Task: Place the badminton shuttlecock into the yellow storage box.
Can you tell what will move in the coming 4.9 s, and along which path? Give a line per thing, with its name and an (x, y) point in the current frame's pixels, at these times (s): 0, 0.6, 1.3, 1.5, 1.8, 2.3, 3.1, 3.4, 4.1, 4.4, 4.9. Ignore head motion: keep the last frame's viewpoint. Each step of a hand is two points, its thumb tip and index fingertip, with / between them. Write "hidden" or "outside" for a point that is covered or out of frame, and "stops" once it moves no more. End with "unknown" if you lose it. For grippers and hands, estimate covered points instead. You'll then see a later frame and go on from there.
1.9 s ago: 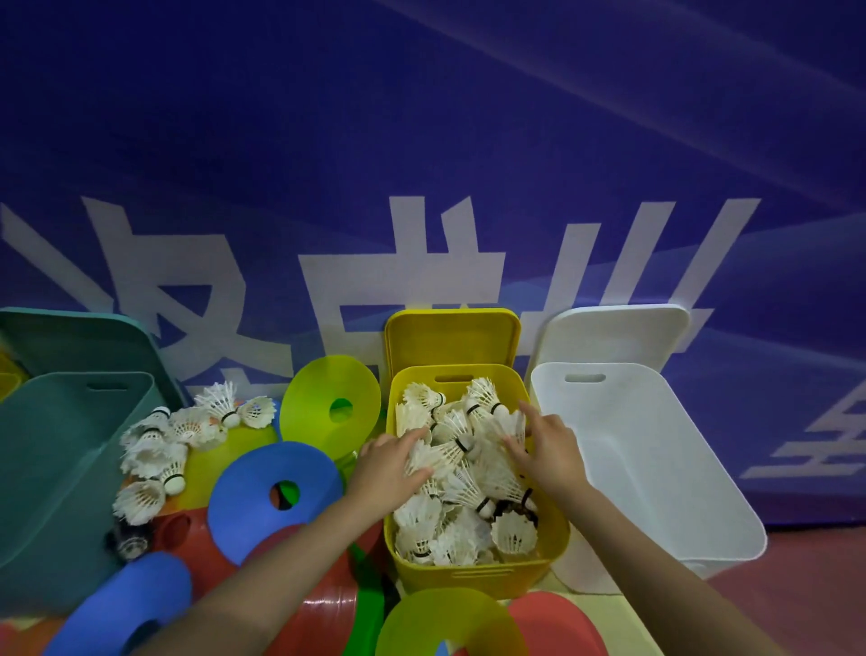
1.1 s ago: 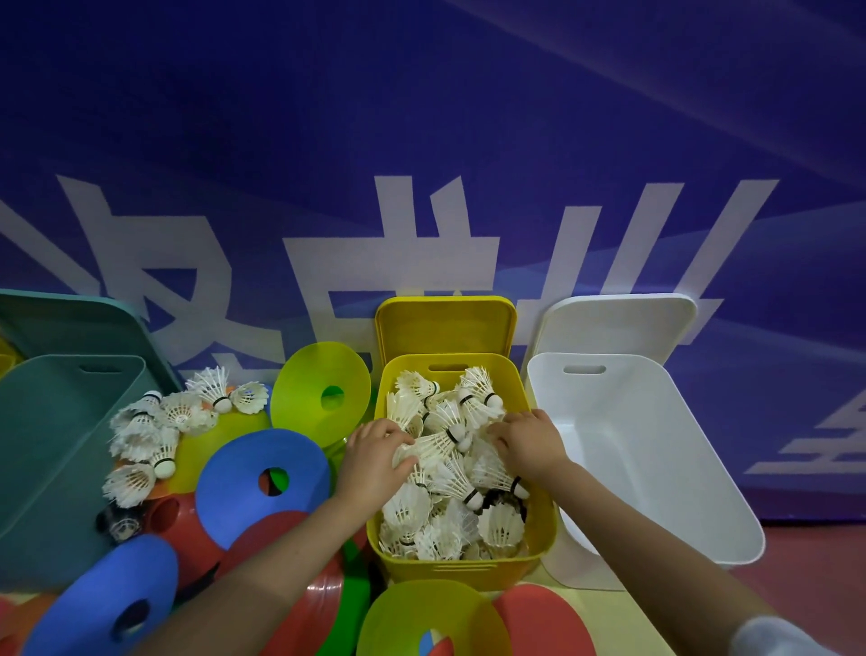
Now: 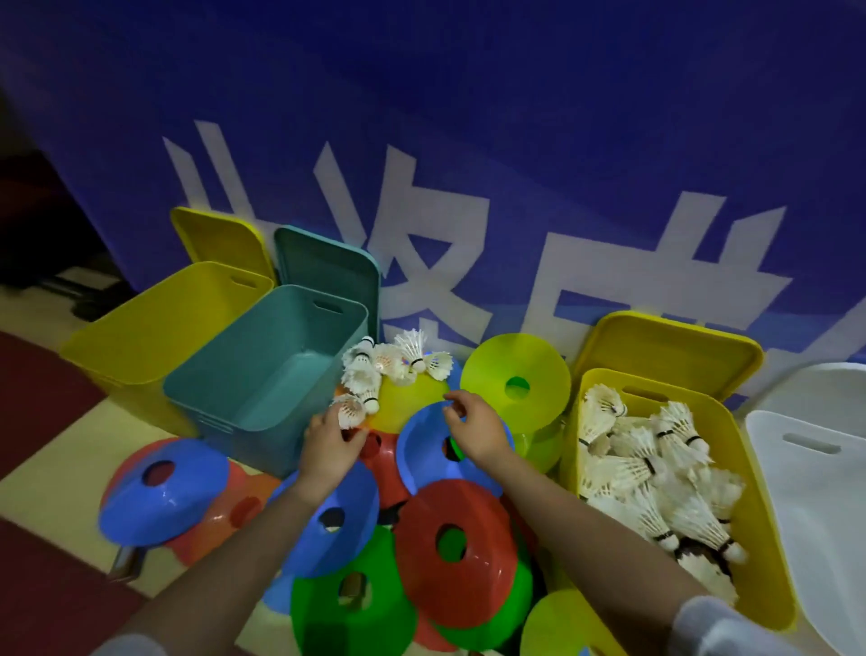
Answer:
white shuttlecock: (348, 410) (354, 404) (348, 413) (365, 408) (450, 410) (614, 438) (634, 430) (635, 443) stops
white shuttlecock: (438, 364) (432, 362) (441, 367) (449, 348) (520, 363) (726, 459) (684, 527) (678, 529) hidden hidden hidden
left hand: (366, 431)/(341, 405) (377, 406)/(352, 394) (362, 412)/(350, 394) (376, 408)/(364, 388) (462, 411)/(452, 393) (631, 449)/(617, 420) (648, 435)/(635, 409) (632, 446)/(626, 425) (570, 437)/(569, 421) (435, 418)/(435, 401) (365, 385)/(378, 344)
right hand: (448, 411)/(445, 399) (423, 365)/(434, 344) (431, 371)/(445, 369) (441, 356)/(451, 349) (514, 371)/(516, 358) (720, 463)/(723, 446) (683, 534)/(670, 505) (680, 534)/(669, 517) (639, 475)/(633, 458) (506, 422)/(502, 409) (412, 380)/(417, 365)

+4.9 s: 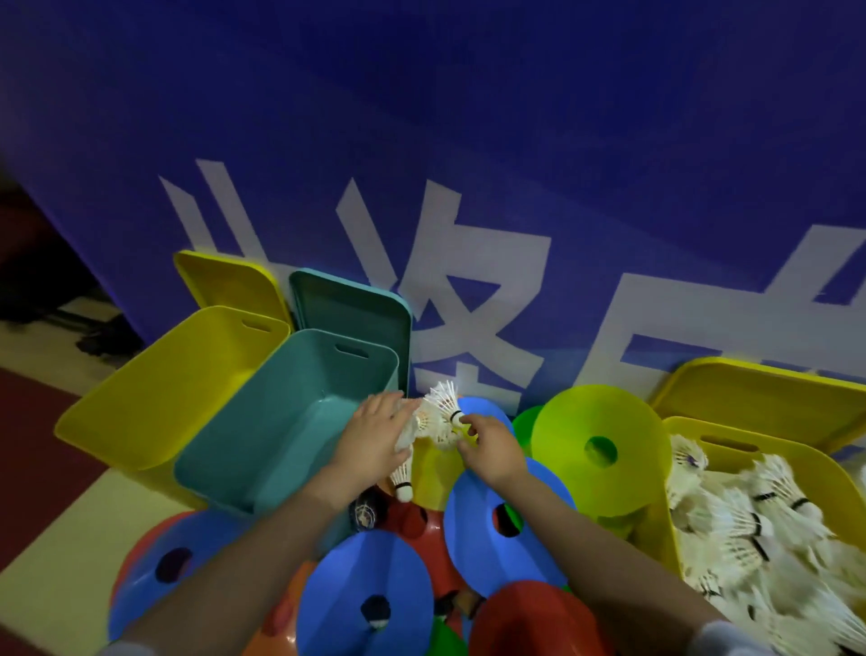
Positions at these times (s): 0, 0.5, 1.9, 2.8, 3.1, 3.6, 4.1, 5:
white shuttlecock: (406, 429) (389, 413) (682, 527) (716, 450) (697, 465) (726, 476) stops
white shuttlecock: (447, 403) (446, 400) (861, 532) (758, 588) (760, 588) (775, 585) hidden hidden
white shuttlecock: (402, 476) (402, 476) (402, 476) (402, 476) (402, 476) (402, 476) (403, 469) (404, 457)
left hand: (407, 451)/(417, 400) (403, 407)/(398, 372) (727, 540)/(713, 525) (745, 441)/(727, 432) (725, 465)/(705, 452) (743, 467)/(740, 446) (450, 467)/(442, 442) (418, 478)/(389, 435)
right hand: (459, 439)/(461, 418) (442, 401)/(460, 390) outside (806, 613)/(788, 564) (811, 612)/(793, 564) (831, 591)/(815, 557) (569, 484)/(564, 459) (430, 434)/(433, 395)

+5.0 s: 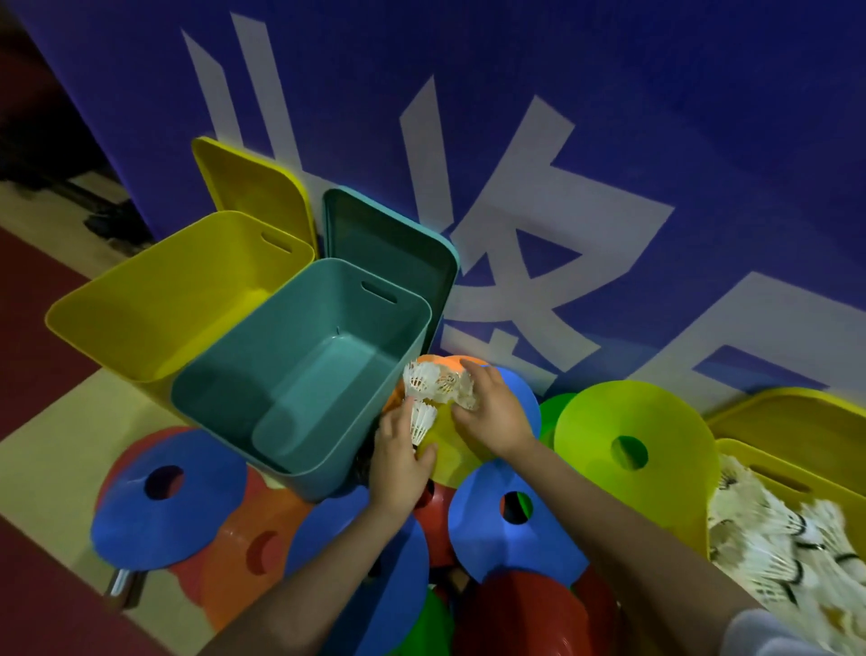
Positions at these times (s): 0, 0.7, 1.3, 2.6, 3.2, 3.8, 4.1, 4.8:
white shuttlecock: (421, 421) (591, 495) (818, 646) (789, 646) hidden hidden hidden hidden
white shuttlecock: (463, 390) (720, 512) outside outside hidden hidden hidden hidden
white shuttlecock: (421, 379) (421, 379) (421, 379) (421, 379) (421, 379) (426, 389) (435, 384) (458, 385)
white shuttlecock: (442, 383) (442, 383) (442, 383) (442, 383) (442, 383) (452, 383) (455, 379) (548, 383)
left hand: (432, 445)/(409, 395) (593, 521)/(585, 457) outside/(838, 597) (801, 612)/(798, 577) (625, 496)/(635, 474) (434, 424)/(409, 379) (445, 397)/(413, 365) (476, 398)/(456, 363)
right hand: (454, 403)/(464, 361) (724, 508)/(732, 479) outside outside (768, 568)/(762, 537) (483, 388)/(476, 370) (455, 398)/(442, 373) (539, 397)/(544, 368)

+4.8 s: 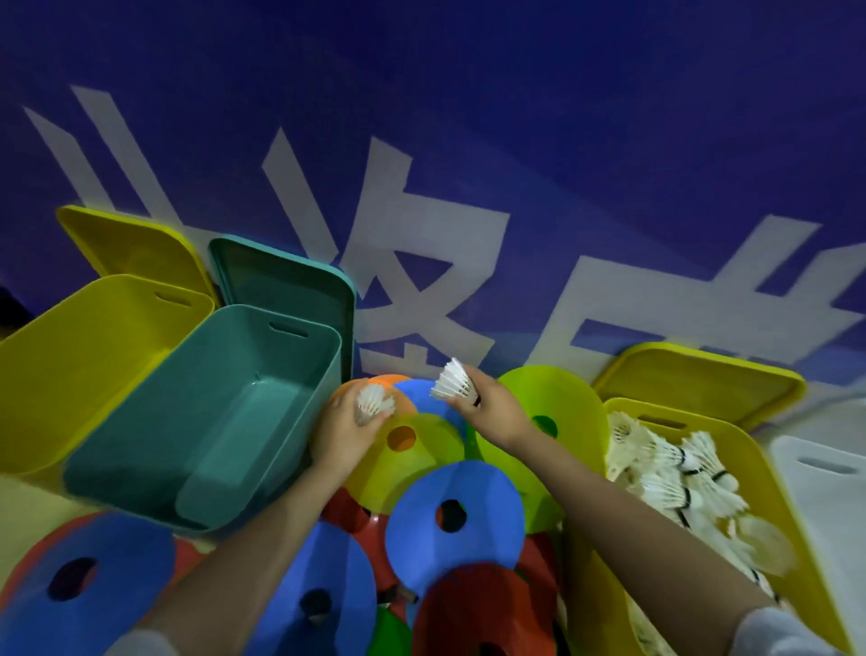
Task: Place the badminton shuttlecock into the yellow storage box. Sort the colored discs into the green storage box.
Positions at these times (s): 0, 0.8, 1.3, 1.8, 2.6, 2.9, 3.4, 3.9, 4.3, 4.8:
white shuttlecock: (374, 403) (677, 525) (679, 563) hidden hidden hidden hidden hidden hidden hidden
white shuttlecock: (455, 383) (806, 517) (738, 543) hidden hidden hidden hidden hidden hidden hidden
black shuttlecock: (306, 497) (306, 497) (306, 497) (306, 497) (306, 497) (306, 498) (305, 499) (306, 497) (288, 495) (299, 530)
yellow disc cone: (403, 456) (403, 456) (403, 456) (403, 456) (403, 456) (402, 454) (398, 462) (431, 422) (424, 435) (419, 449)
left hand: (394, 411)/(371, 382) (706, 540)/(678, 491) (683, 557)/(671, 518) (590, 496)/(594, 472) (327, 525)/(324, 490) (324, 511)/(325, 491) (313, 528)/(314, 509) (318, 508)/(314, 481) (308, 500)/(298, 472) (312, 530)/(300, 501)
right hand: (448, 397)/(449, 370) (806, 532)/(793, 507) (747, 557)/(754, 566) (731, 532)/(738, 492) (393, 504)/(390, 449) (394, 528)/(384, 447) (389, 532)/(380, 451) (426, 457)/(437, 399) (387, 505)/(431, 406) (382, 483)/(409, 418)

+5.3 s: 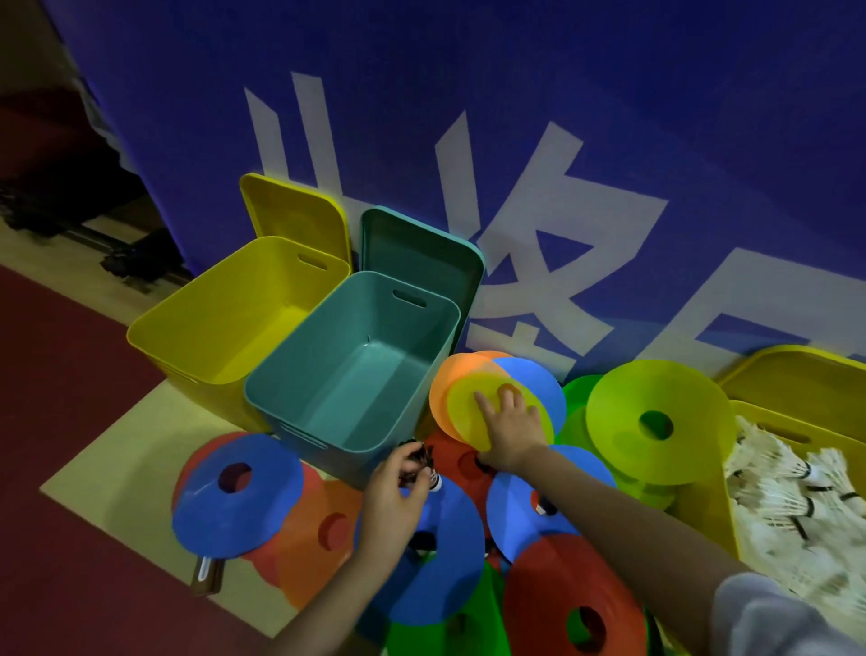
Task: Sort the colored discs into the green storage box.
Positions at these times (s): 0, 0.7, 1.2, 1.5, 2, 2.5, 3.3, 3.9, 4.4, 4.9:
black shuttlecock: (418, 465) (596, 436) (848, 582) (845, 593) stops
yellow disc cone: (495, 408) (721, 450) outside outside (838, 474) (746, 441) (467, 367) (406, 338) (376, 369) (367, 373)
yellow disc cone: (659, 422) (659, 422) (659, 422) (672, 417) (622, 410) (578, 365) (362, 358) (367, 378) (365, 410) (365, 410)
left hand: (426, 469)/(423, 443) (585, 427)/(590, 407) (862, 575)/outside (719, 429)/(691, 401) (610, 439)/(582, 412) (538, 386)/(536, 356) (315, 342)/(320, 315) (341, 333)/(355, 315) (321, 314)/(324, 290) (319, 311)/(324, 295)
right hand: (475, 454)/(480, 387) (830, 472)/(850, 429) outside outside outside (851, 458)/outside (520, 394)/(538, 361) (455, 332)/(467, 301) (402, 365)/(423, 349) (388, 343)/(409, 344)

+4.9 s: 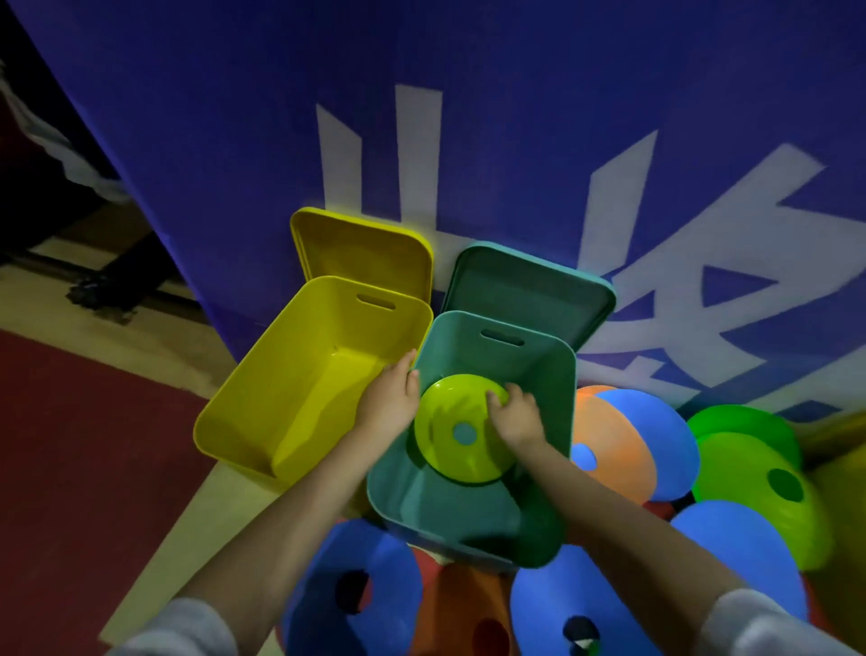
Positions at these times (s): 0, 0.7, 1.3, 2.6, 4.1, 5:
blue disc cone: (582, 619) (589, 635) (709, 650) outside (627, 449) (472, 423)
blue disc cone: (737, 561) (737, 561) (737, 561) (738, 483) (478, 425) (451, 462)
left hand: (415, 370)/(411, 347) (481, 608)/(503, 607) outside/(534, 612) (681, 426)/(690, 396) (445, 417)/(440, 393) (412, 385)/(410, 350)
right hand: (490, 395)/(506, 389) (668, 648)/(681, 608) outside/(796, 623) outside (699, 501)/(715, 464) (493, 432)/(530, 406)

